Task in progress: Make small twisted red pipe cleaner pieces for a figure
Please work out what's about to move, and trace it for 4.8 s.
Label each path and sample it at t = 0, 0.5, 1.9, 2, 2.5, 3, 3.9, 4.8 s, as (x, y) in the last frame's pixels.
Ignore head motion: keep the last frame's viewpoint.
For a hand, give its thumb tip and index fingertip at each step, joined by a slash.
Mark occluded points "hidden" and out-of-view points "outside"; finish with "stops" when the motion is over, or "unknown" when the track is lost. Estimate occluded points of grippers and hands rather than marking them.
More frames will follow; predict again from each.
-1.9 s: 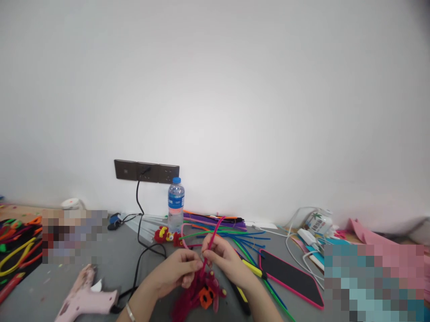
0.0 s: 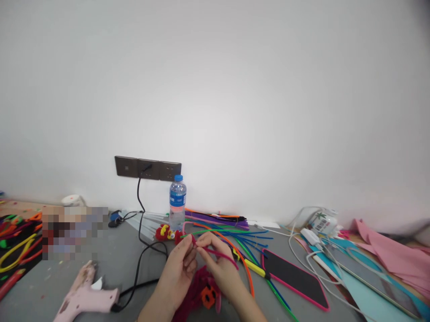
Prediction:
red pipe cleaner: (214, 252) (216, 233) (216, 239) (213, 237) (212, 249) (206, 247) (206, 247) (205, 253)
left hand: (193, 237)/(189, 248) (207, 250)/(203, 257) (202, 243)/(196, 254) (204, 246)/(196, 258) (216, 269)/(209, 281) (203, 244)/(202, 260) (203, 243)/(202, 266) (211, 258)/(206, 278)
right hand: (199, 246)/(200, 250) (210, 239)/(209, 245) (208, 241)/(207, 245) (210, 237)/(208, 241) (212, 234)/(206, 232) (214, 249)/(206, 238) (204, 254)/(212, 263) (204, 246)/(209, 256)

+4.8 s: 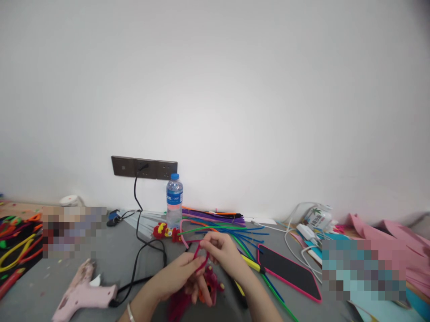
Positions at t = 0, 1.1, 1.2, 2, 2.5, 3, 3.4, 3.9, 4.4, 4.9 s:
red pipe cleaner: (200, 249) (205, 239) (203, 240) (194, 243) (194, 241) (196, 240) (204, 247) (201, 239) (203, 249) (202, 252)
left hand: (206, 253)/(202, 273) (204, 251)/(201, 263) (205, 253)/(201, 268) (205, 252)/(202, 267) (203, 251)/(202, 265) (202, 244)/(201, 262) (207, 256)/(199, 274) (199, 243)/(195, 262) (203, 259)/(194, 277) (203, 261)/(190, 280)
right hand: (199, 242)/(204, 252) (205, 239)/(210, 245) (202, 239)/(208, 246) (196, 242)/(198, 250) (195, 239)/(198, 246) (197, 237)/(199, 244) (205, 233)/(205, 243) (205, 234)/(205, 230) (201, 244)/(205, 243) (201, 246)/(203, 242)

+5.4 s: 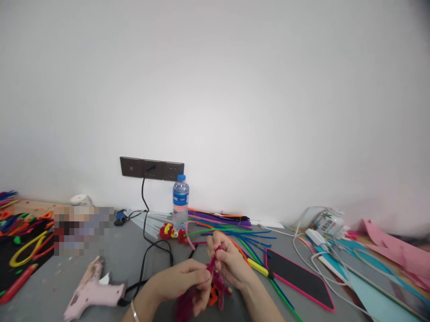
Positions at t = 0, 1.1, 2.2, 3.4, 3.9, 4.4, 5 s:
red pipe cleaner: (212, 263) (208, 251) (209, 242) (193, 230) (193, 229) (192, 228) (188, 226)
yellow and black cutters: (249, 265) (249, 265) (249, 265) (238, 266) (241, 264) (258, 232) (237, 236)
left hand: (213, 269)/(200, 294) (213, 257)/(214, 268) unknown
right hand: (216, 253)/(217, 249) (210, 241)/(214, 240) (219, 236)/(220, 234) (232, 274)/(236, 249) (239, 268)/(236, 259) (263, 224)/(241, 217) (237, 228)/(217, 222)

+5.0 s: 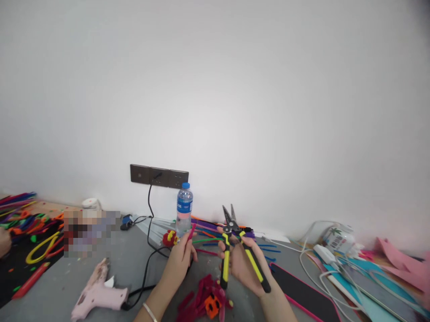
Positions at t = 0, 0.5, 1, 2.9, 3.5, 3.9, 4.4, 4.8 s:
red pipe cleaner: (191, 233) (193, 231) (196, 236) (205, 246) (205, 253) (206, 253) (205, 254) (207, 248)
yellow and black cutters: (236, 245) (221, 272) (219, 268) hidden (241, 268) stops
left hand: (193, 239)/(197, 234) (194, 237)/(198, 239) (195, 241)/(202, 243) (199, 248)/(202, 262) (201, 254)/(205, 265) (201, 256)/(204, 268) (201, 259)/(204, 267) (202, 247)/(206, 255)
right hand: (239, 238)/(220, 231) (219, 263)/(199, 267) (215, 257)/(202, 263) unknown

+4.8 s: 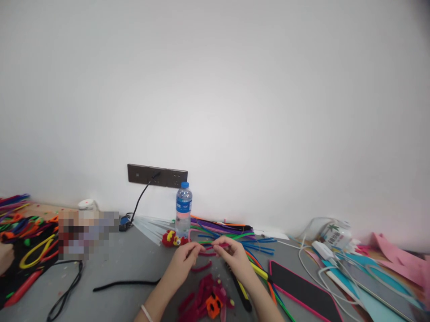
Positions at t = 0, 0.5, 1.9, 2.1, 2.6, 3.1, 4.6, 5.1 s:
red pipe cleaner: (208, 248) (209, 255) (214, 261) (213, 261) (204, 249) (200, 248) (214, 256) (216, 283)
left hand: (202, 246)/(206, 255) (203, 244)/(203, 260) (216, 270)/(208, 276) (215, 268)/(207, 275) (202, 243)/(200, 250) (199, 241)/(198, 250) (204, 246)/(210, 255) (215, 295)/(215, 305)
right hand: (213, 245)/(213, 247) (212, 254)/(214, 256) (211, 261)/(215, 262) (211, 260)/(214, 261) (208, 253)/(212, 261) (205, 255)/(205, 264) (219, 250)/(219, 257) (213, 287)/(212, 286)

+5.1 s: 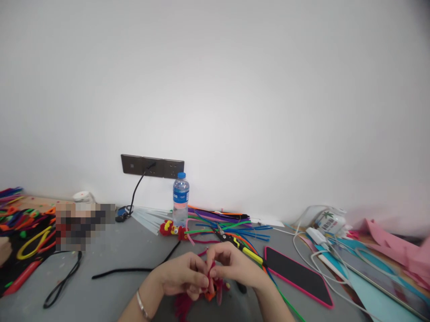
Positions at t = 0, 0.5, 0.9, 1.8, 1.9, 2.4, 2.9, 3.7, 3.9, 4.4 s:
red pipe cleaner: (211, 269) (210, 262) (207, 245) (199, 238) (199, 239) (204, 248) (203, 253) (201, 242) (203, 242) (204, 242)
left hand: (210, 280)/(210, 289) (209, 271)/(206, 271) (207, 249)/(203, 255) (198, 236)/(196, 246) (198, 236)/(197, 247) (204, 250)/(204, 245) (204, 253)/(202, 253) (199, 240)/(196, 243) (201, 241)/(198, 244) (202, 242)/(202, 244)
right hand: (209, 273)/(208, 272) (207, 261)/(207, 263) (205, 243)/(207, 247) (201, 242)/(203, 251) (202, 242)/(204, 249) (206, 246)/(210, 252) (204, 252)/(210, 257) (199, 246)/(202, 246) (203, 242)/(204, 247) (208, 245)/(209, 252)

